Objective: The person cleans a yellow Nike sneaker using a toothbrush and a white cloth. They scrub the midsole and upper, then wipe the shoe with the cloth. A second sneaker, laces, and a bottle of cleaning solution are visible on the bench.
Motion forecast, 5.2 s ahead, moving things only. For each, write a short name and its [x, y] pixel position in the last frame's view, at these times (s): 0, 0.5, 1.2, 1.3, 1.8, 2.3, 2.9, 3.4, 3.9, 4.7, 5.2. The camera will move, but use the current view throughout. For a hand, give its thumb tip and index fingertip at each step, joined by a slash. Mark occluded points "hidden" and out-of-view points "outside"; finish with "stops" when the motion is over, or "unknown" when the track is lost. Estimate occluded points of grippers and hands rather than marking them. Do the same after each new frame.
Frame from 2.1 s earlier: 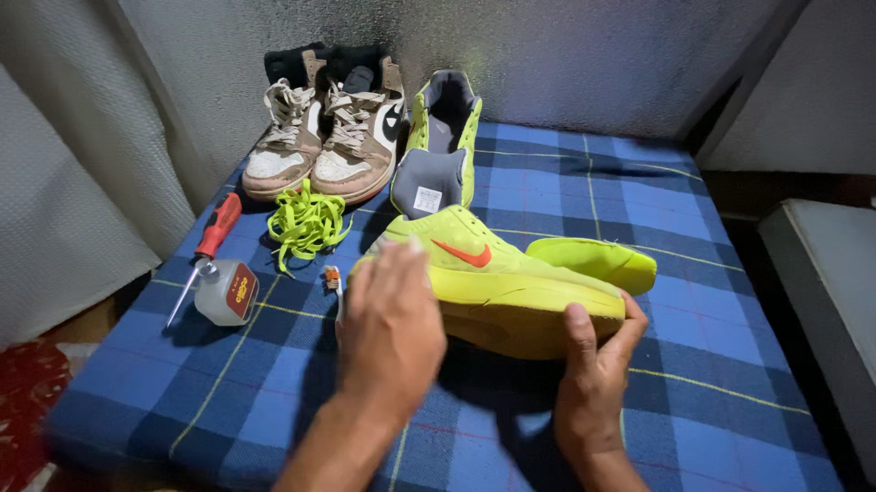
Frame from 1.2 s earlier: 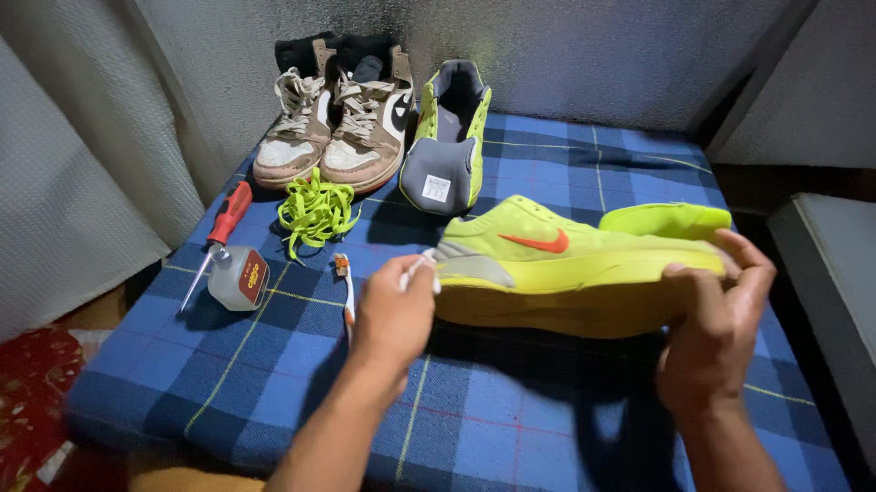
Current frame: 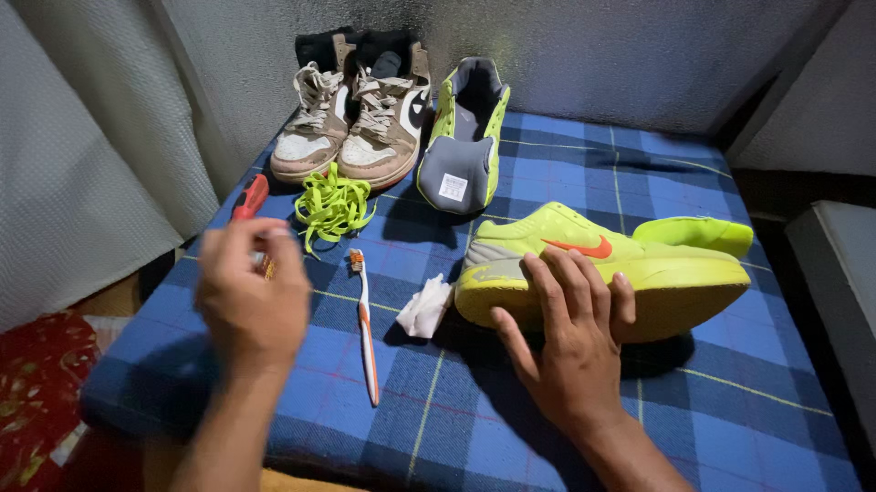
neon yellow sneaker with orange swoosh: [595, 271] [599, 270] [600, 270] [605, 272] [608, 216] [619, 209] [601, 222] [607, 234] [605, 228] [591, 241] [592, 243]
small clear bottle with red label: [261, 262] [261, 262] [261, 262] [261, 262] [261, 262] [261, 262] [260, 261] [354, 265] [437, 278] [429, 289] [424, 278]
left hand: [278, 229]/[277, 229] [453, 282]/[424, 250] [512, 257]/[487, 275] [522, 265]/[507, 288] [505, 216]/[511, 221] [352, 229]/[315, 210] [286, 267]/[242, 257] [352, 246]/[339, 249] [391, 217]/[444, 235] [436, 235]/[436, 266] [464, 243]/[441, 263]
right hand: [499, 316]/[532, 257] [556, 274]/[612, 236] [622, 271]/[621, 285] [597, 284]/[597, 300] [634, 224]/[573, 198] [627, 221]/[581, 197] [594, 233]/[558, 209] [588, 251]/[553, 223] [595, 237]/[556, 217] [556, 254]/[520, 240] [565, 265]/[513, 244]

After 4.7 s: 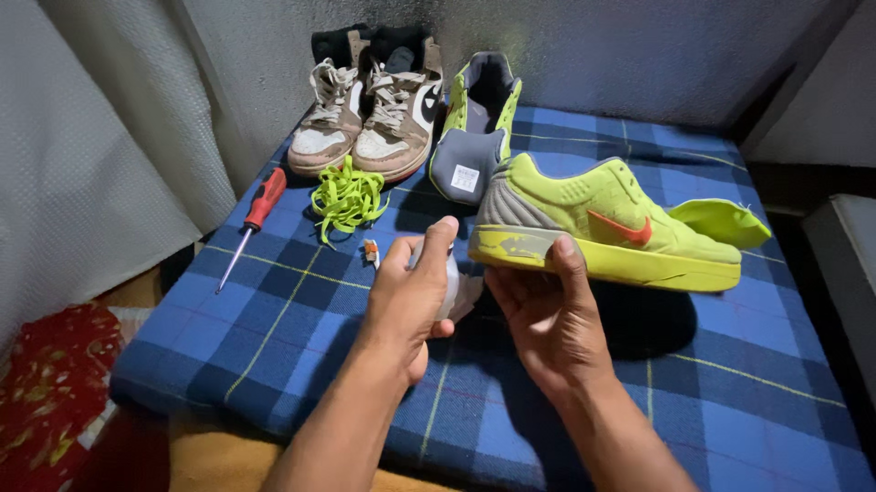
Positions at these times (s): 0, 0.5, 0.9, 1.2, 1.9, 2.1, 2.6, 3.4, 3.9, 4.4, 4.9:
small clear bottle with red label: [441, 276] [436, 265] [433, 267] [386, 277] [317, 259] [302, 258] [287, 249] stops
orange and white toothbrush: [374, 260] [374, 260] [374, 260] [374, 260] [374, 260] [374, 260] [374, 260] [374, 260] [477, 309] [476, 305] [509, 305]
left hand: [447, 223]/[447, 255] [475, 231]/[452, 251] [456, 230]/[440, 255] [388, 217]/[394, 247] [341, 251]/[316, 233] [324, 248]/[300, 232] [311, 242]/[277, 210] [384, 282]/[351, 261] [479, 285]/[484, 275] [479, 293]/[490, 286] [509, 297]/[517, 291]
right hand: [567, 242]/[531, 229] [577, 253]/[523, 234] [579, 250]/[529, 235] [588, 244]/[535, 233] [586, 222]/[537, 224] [575, 228]/[541, 235] [577, 237]/[540, 237] [574, 242]/[537, 235] stops

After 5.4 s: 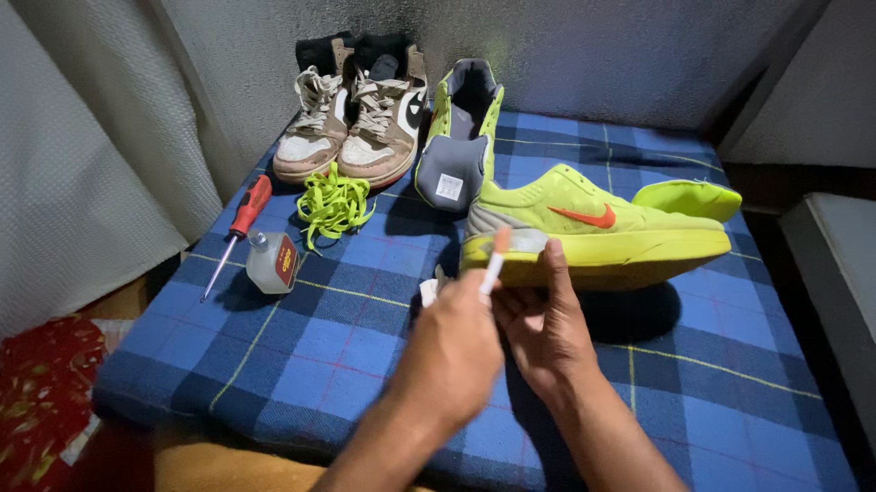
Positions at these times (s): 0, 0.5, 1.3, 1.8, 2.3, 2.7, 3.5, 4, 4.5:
orange and white toothbrush: [479, 303] [435, 323] [448, 306] [459, 297] [457, 291] [468, 288] [462, 293] [487, 294] [451, 286]
left hand: [484, 298]/[490, 286] [434, 308]/[447, 308] [450, 290]/[458, 299] [469, 282]/[471, 287] [471, 278]/[467, 285] [472, 278]/[473, 281] [469, 281]/[471, 289] [497, 284]/[494, 284] [461, 273]/[456, 280]

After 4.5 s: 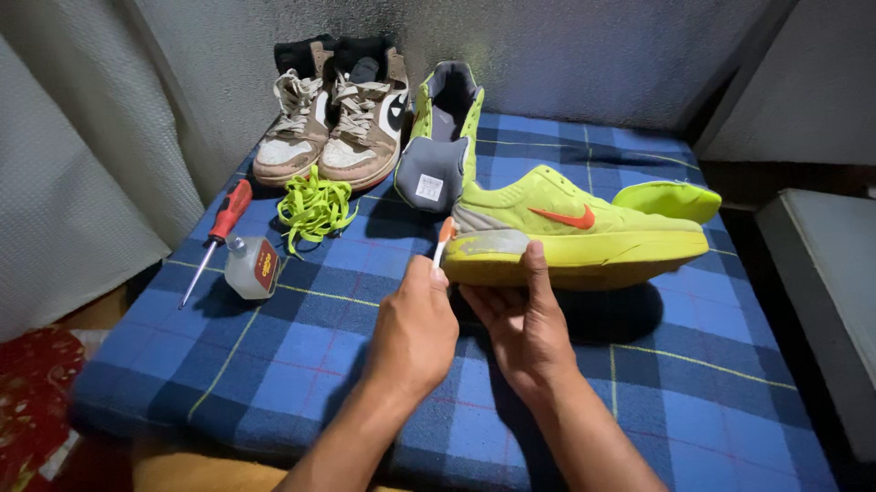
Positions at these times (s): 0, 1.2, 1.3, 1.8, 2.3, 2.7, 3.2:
neon yellow sneaker with orange swoosh: [572, 232] [579, 232] [576, 231] [578, 228] [564, 236] [538, 232] [519, 248]
orange and white toothbrush: [430, 287] [455, 293] [438, 287] [465, 290] [425, 290] [399, 283] [367, 277]
left hand: [439, 273]/[435, 281] [462, 283]/[458, 290] [449, 270]/[446, 280] [473, 278]/[465, 280] [476, 240]/[435, 260] [446, 237]/[412, 250] [412, 234]/[395, 250]
right hand: [538, 251]/[498, 244] [544, 250]/[501, 243] [543, 251]/[500, 243] [545, 251]/[503, 242] [540, 248]/[502, 241] [597, 236]/[568, 237] [623, 240]/[588, 237]

